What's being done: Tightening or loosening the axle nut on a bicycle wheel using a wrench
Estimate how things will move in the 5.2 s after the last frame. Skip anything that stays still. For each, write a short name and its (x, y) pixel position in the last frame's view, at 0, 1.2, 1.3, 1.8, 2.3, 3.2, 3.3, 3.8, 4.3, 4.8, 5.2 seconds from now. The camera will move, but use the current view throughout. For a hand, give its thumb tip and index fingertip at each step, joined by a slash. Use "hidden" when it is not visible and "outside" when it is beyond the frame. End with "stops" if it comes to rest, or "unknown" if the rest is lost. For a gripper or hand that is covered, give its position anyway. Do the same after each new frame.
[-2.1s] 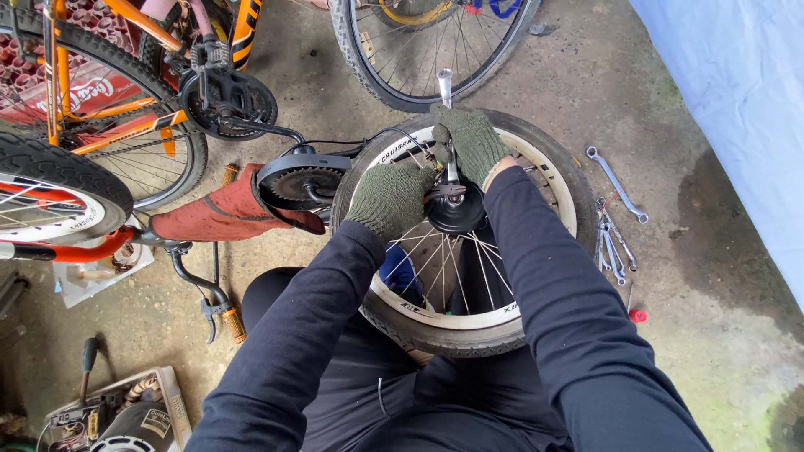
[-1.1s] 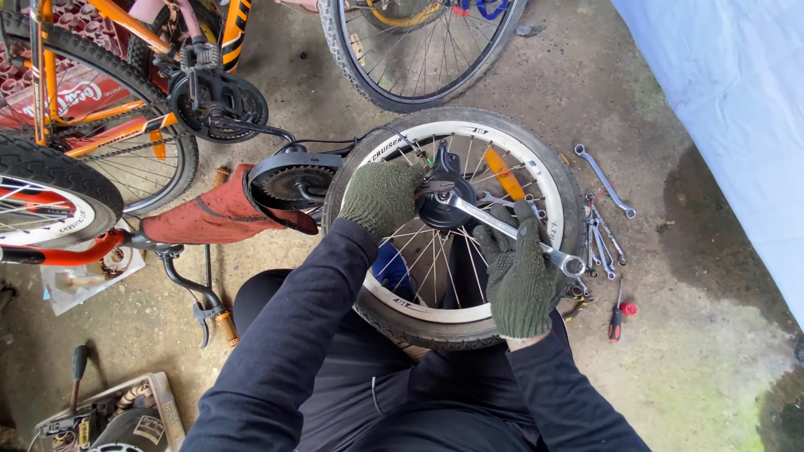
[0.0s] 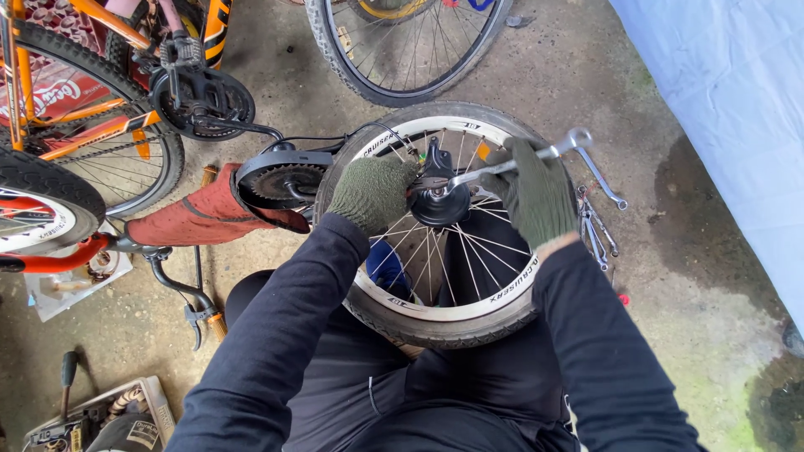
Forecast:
long silver ring wrench: (513, 164) (448, 124) (471, 120) (506, 220) (508, 213) (437, 132) (439, 134) (431, 130) (445, 118) (512, 176) (511, 183)
right hand: (517, 142)/(512, 142) (455, 86)/(447, 101) (479, 82)/(468, 97) (519, 212)/(507, 199) (520, 198)/(508, 195) (423, 109)/(424, 121) (430, 114)/(425, 119) (442, 96)/(439, 116) (447, 79)/(437, 96) (530, 157)/(520, 154) (525, 166)/(518, 167)

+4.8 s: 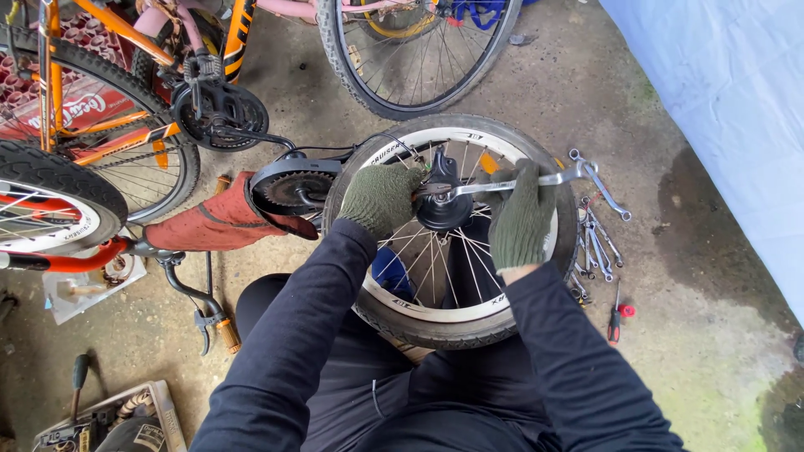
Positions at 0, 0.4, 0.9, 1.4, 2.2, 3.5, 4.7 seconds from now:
long silver ring wrench: (515, 183) (514, 191) (450, 138) (433, 142) (425, 140) (503, 231) (509, 207)
right hand: (532, 165)/(523, 163) (528, 174)/(520, 175) (433, 121)/(435, 128) (415, 114)/(424, 121) (427, 99)/(424, 123) (522, 265)/(527, 242) (532, 222)/(516, 207)

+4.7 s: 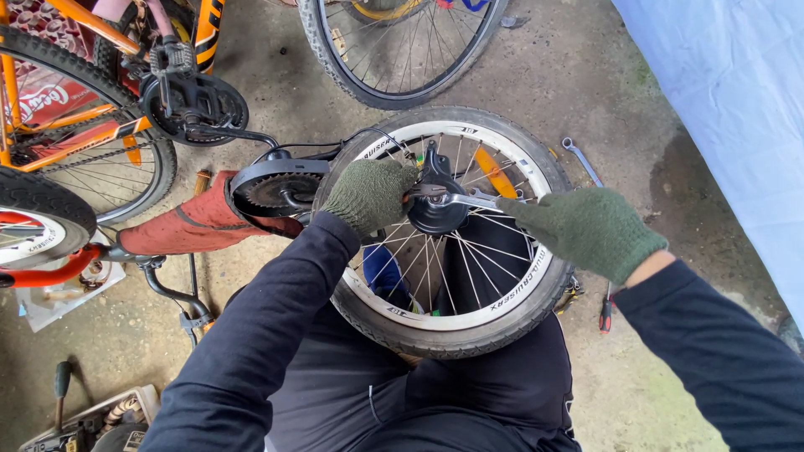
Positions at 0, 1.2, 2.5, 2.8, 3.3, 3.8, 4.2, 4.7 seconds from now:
long silver ring wrench: (505, 206) (462, 158) (464, 233) (468, 239) (475, 249) (478, 248) (470, 247) (469, 248)
left hand: (411, 198)/(400, 188) (410, 198)/(402, 187) (412, 183)/(408, 176) (415, 198)/(407, 178) (412, 196)/(410, 175) (423, 186)/(413, 165) (411, 203)/(402, 162) (407, 185)/(401, 183)
right hand: (529, 222)/(513, 206) (454, 135)/(455, 127) (463, 267)/(455, 232) (473, 273)/(464, 237) (474, 274)/(477, 245) (480, 277)/(481, 249) (475, 288)/(482, 254) (473, 284)/(481, 243)

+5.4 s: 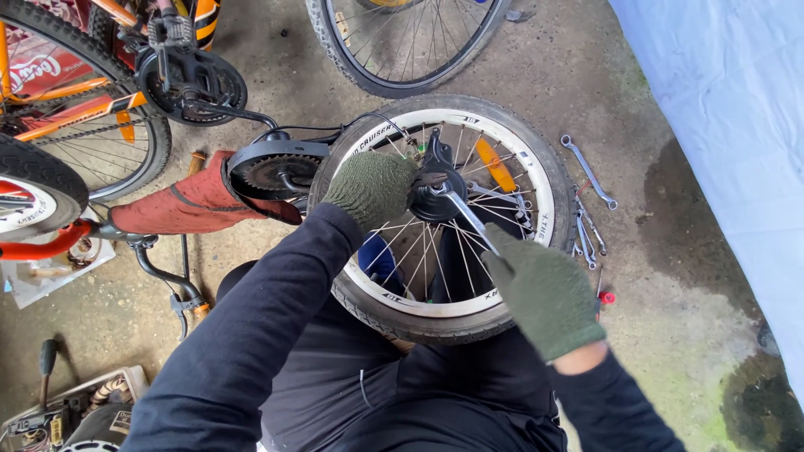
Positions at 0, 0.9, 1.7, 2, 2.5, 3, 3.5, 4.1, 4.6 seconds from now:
long silver ring wrench: (486, 236) (503, 184) (524, 146) (466, 158) (475, 142) (468, 146) (469, 136) (447, 149) (480, 126)
red-handled pliers: (422, 181) (413, 176) (373, 140) (406, 171) (407, 172) (410, 176) (410, 170) (421, 166) (409, 173)
left hand: (403, 187)/(400, 182) (413, 187)/(407, 166) (389, 154)/(388, 141) (411, 187)/(407, 163) (413, 185)/(408, 165) (419, 182)/(405, 165) (420, 185)/(412, 160) (435, 184)/(430, 161) (408, 194)/(410, 157)
right hand: (486, 255)/(486, 232) (520, 186)/(524, 176) (514, 173)/(524, 189) (463, 183)/(473, 209) (472, 178)/(476, 187) (454, 167)/(460, 177) (449, 173)/(458, 162) (432, 174)/(439, 172) (466, 163)/(473, 167)

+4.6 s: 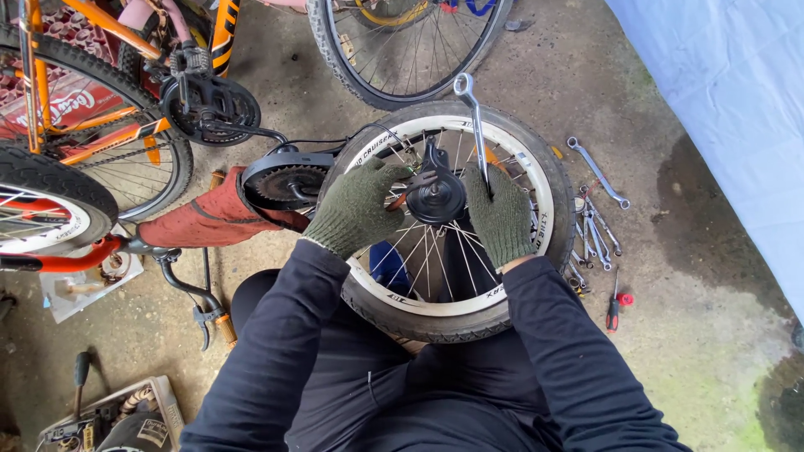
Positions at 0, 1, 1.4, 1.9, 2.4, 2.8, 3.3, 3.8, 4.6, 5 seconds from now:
long silver ring wrench: (479, 141) (491, 199) (499, 205) (493, 211) (482, 211) (485, 222) (484, 225) (468, 252) (438, 258) (451, 250)
red-handled pliers: (411, 188) (388, 181) (401, 190) (414, 187) (412, 190) (415, 191) (421, 189) stops
left hand: (410, 208)/(411, 173) (391, 208)/(389, 168) (398, 212)/(401, 171) (418, 201)/(414, 167) (418, 203)/(411, 166) (408, 207)/(409, 178) (414, 201)/(404, 183) (414, 201)/(405, 181) (415, 198)/(409, 181) (420, 197)/(407, 185)
right hand: (467, 177)/(473, 180) (513, 220)/(507, 201) (522, 222)/(520, 203) (509, 235)/(517, 218) (500, 240)/(516, 228) (495, 261)/(518, 254) (500, 247)/(497, 210) (457, 282)/(468, 241) (418, 291)/(447, 242) (445, 257)/(434, 245)

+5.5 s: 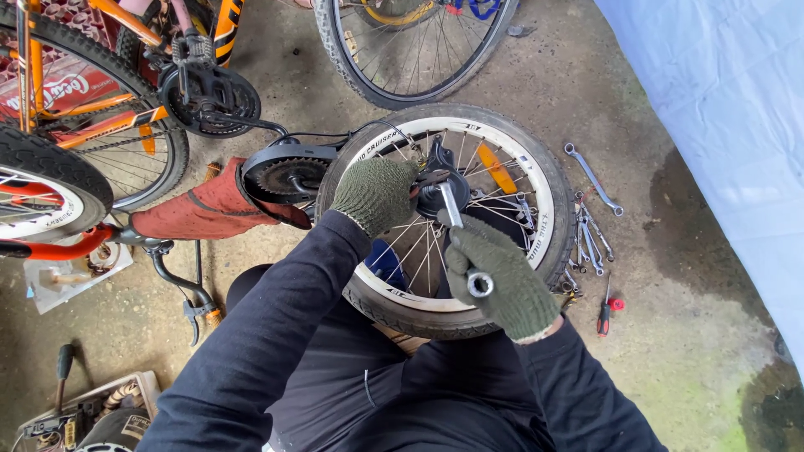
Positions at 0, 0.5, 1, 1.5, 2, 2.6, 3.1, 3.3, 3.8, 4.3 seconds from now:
long silver ring wrench: (460, 236) (479, 240) (493, 229) (510, 198) (482, 230) (428, 238) (447, 243) (470, 244) (484, 236) (489, 228)
right hand: (457, 232)/(453, 235) (490, 243)/(478, 245) (497, 227)/(481, 212) (529, 196)/(512, 176) (491, 245)/(483, 250) (413, 246)/(410, 241) (449, 251)/(445, 257) (477, 255)/(467, 241) (497, 248)/(485, 225) (486, 246)/(490, 222)

